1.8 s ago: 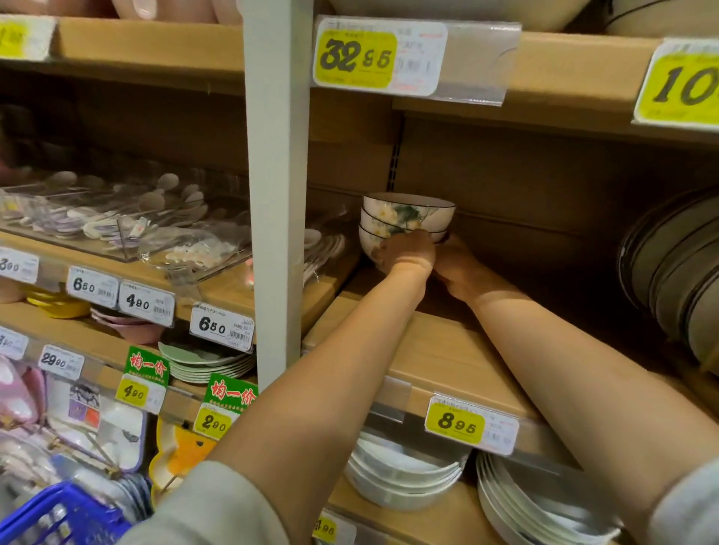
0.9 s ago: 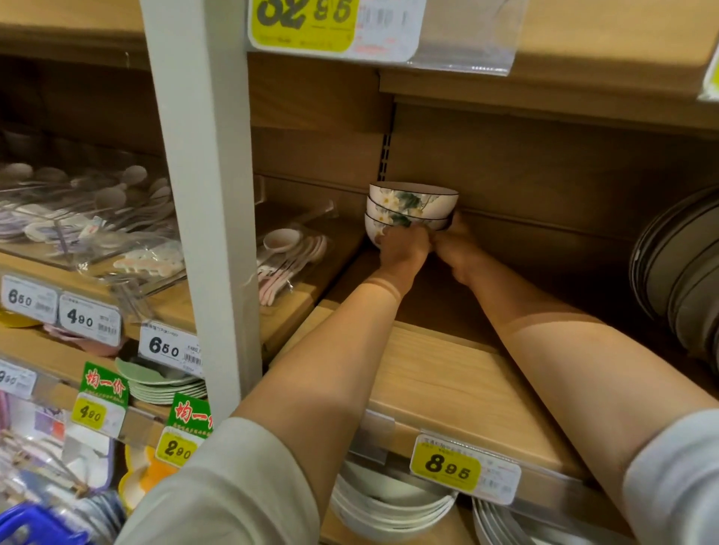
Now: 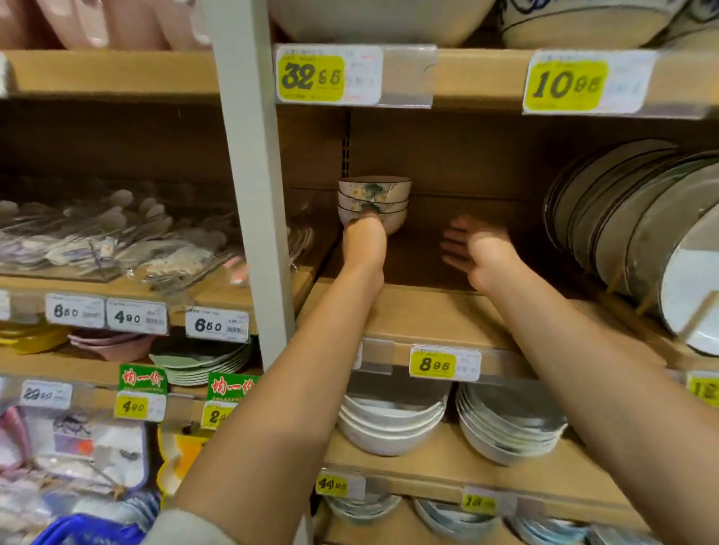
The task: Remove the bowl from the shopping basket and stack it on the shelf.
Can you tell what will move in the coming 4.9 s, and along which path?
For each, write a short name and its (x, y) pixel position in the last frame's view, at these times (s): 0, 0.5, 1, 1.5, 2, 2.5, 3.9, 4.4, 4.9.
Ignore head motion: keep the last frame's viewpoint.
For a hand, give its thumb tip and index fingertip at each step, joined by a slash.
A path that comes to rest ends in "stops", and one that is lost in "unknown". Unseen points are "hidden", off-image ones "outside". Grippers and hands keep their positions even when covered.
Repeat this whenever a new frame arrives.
right hand: (460, 221)/(448, 224) (493, 360)/(473, 356) outside outside outside outside outside outside unknown

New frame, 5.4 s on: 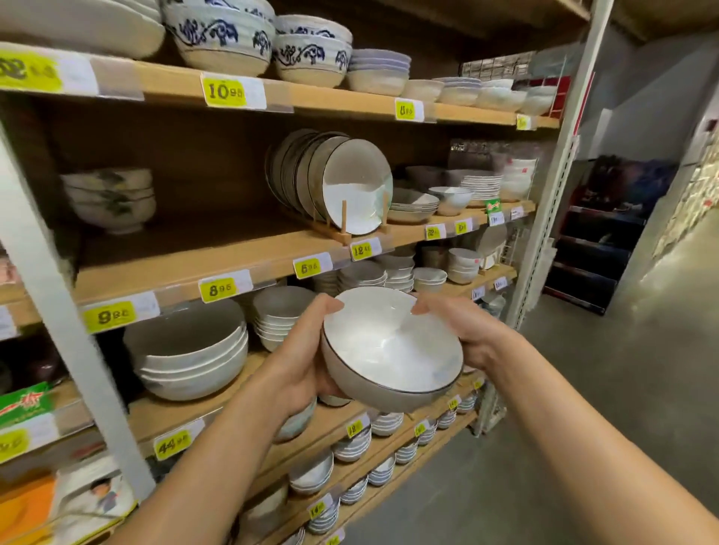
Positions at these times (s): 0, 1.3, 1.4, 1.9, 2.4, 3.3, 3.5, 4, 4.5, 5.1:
white floral bowl with dark rim: (390, 347) (200, 225) (193, 226) (158, 235) (154, 231) (138, 234) (134, 235) (132, 236) (132, 239) (162, 238)
left hand: (341, 310)/(360, 320) (156, 204)/(171, 208) (147, 208)/(163, 209) (102, 229)/(86, 235) (163, 223)/(112, 240) (118, 234)/(108, 233) (125, 234)/(88, 240) (117, 251)/(116, 234) (120, 259)/(95, 248) (119, 378)/(133, 350)
right hand: (416, 315)/(404, 315) (222, 212)/(211, 207) (208, 210)/(199, 207) (175, 216)/(167, 213) (153, 200)/(144, 206) (167, 216)/(167, 210) (165, 226)/(161, 215) (165, 227)/(156, 213) (167, 228)/(164, 217) (220, 255)/(207, 239)

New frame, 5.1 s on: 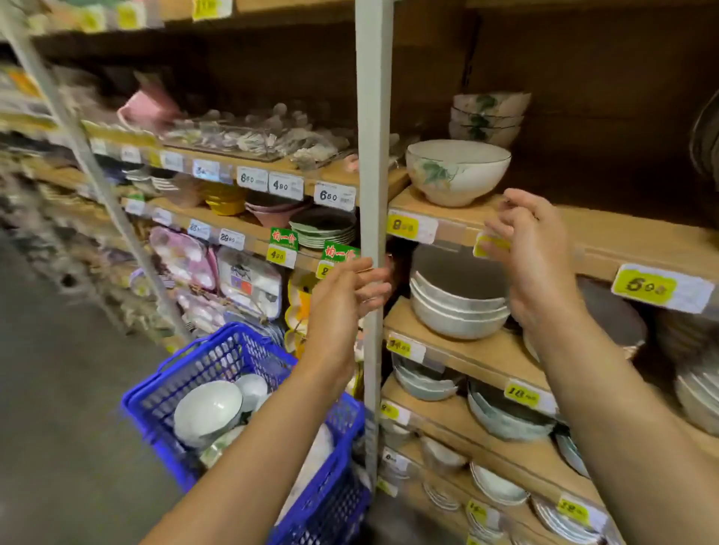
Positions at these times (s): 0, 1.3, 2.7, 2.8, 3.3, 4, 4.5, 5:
white floral bowl with dark rim: (209, 410) (209, 410) (215, 401) (216, 390) (200, 329) (239, 326) (369, 332) (504, 223)
left hand: (354, 278)/(373, 263) (117, 397)/(128, 400) (196, 384)/(210, 373) (195, 373)/(213, 359) (183, 300)/(203, 302) (209, 283)/(233, 288) (317, 264)/(356, 268) (452, 162)/(472, 173)
right hand: (507, 213)/(502, 190) (211, 396)/(209, 398) (236, 403)/(245, 404) (235, 396)/(240, 400) (219, 331)/(231, 337) (275, 327)/(288, 314) (453, 337)/(453, 316) (584, 207)/(577, 191)

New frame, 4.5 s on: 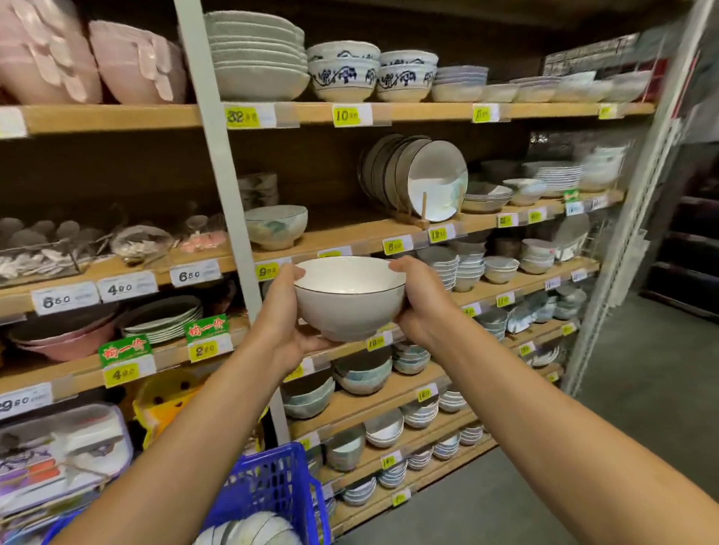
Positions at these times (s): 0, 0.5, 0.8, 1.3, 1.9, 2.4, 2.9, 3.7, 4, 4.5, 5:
white floral bowl with dark rim: (349, 297) (356, 226) (339, 195) (316, 185) (302, 182) (287, 186) (283, 196) (285, 206) (277, 207) stops
left hand: (306, 277)/(312, 278) (320, 209)/(323, 213) (304, 181)/(309, 183) (284, 170)/(287, 175) (288, 164)/(262, 170) (256, 164)/(255, 174) (246, 186)/(236, 191) (255, 198)/(227, 199) (280, 229)/(245, 221) (295, 224)/(248, 221) (294, 226)/(248, 223)
right hand: (388, 269)/(379, 265) (379, 211)/(371, 207) (355, 179)/(352, 177) (324, 162)/(304, 169) (311, 162)/(307, 160) (305, 154)/(294, 172) (301, 175)/(288, 187) (296, 192)/(286, 202) (298, 192)/(283, 202) (298, 196)/(289, 199) (299, 199)/(287, 199)

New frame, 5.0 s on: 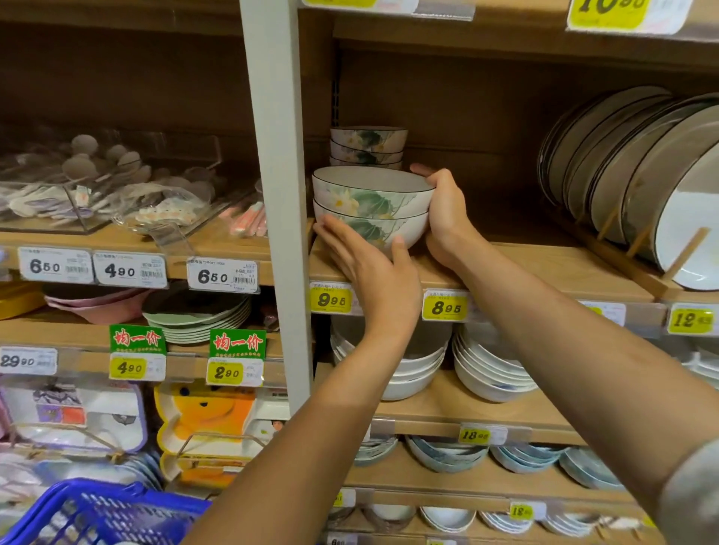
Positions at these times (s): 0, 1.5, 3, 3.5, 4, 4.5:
white floral bowl with dark rim: (373, 194) (357, 196) stops
left hand: (399, 235)/(322, 213) outside outside outside outside outside
right hand: (425, 183)/(405, 180) outside outside outside outside (45, 520)/(57, 497)

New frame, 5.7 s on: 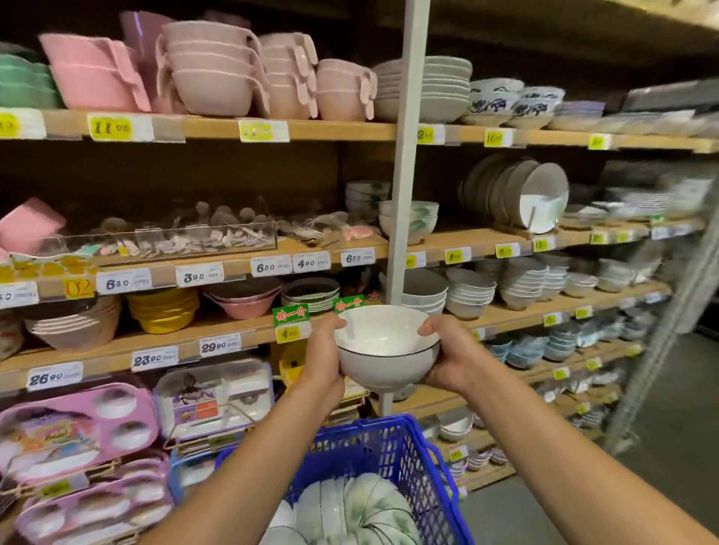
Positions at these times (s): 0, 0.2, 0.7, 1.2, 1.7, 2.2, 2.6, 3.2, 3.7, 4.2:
white floral bowl with dark rim: (385, 346) (448, 339) (594, 313) (568, 267) (485, 212) (464, 200) (474, 197) (475, 202) (476, 198) (474, 192)
left hand: (343, 323)/(359, 320) (408, 309)/(423, 310) (565, 289)/(573, 286) (543, 246)/(539, 243) (461, 195)/(461, 189) (448, 185)/(448, 180) (482, 178)/(448, 181) (459, 184)/(466, 185) (463, 177)/(463, 182) (455, 170)/(461, 176)
right hand: (420, 340)/(404, 324) (483, 332)/(462, 319) (628, 296)/(598, 292) (596, 249)/(582, 245) (503, 198)/(502, 196) (473, 180)/(461, 185) (480, 178)/(482, 182) (485, 175)/(457, 184) (491, 177)/(484, 179) (484, 182)/(481, 177)

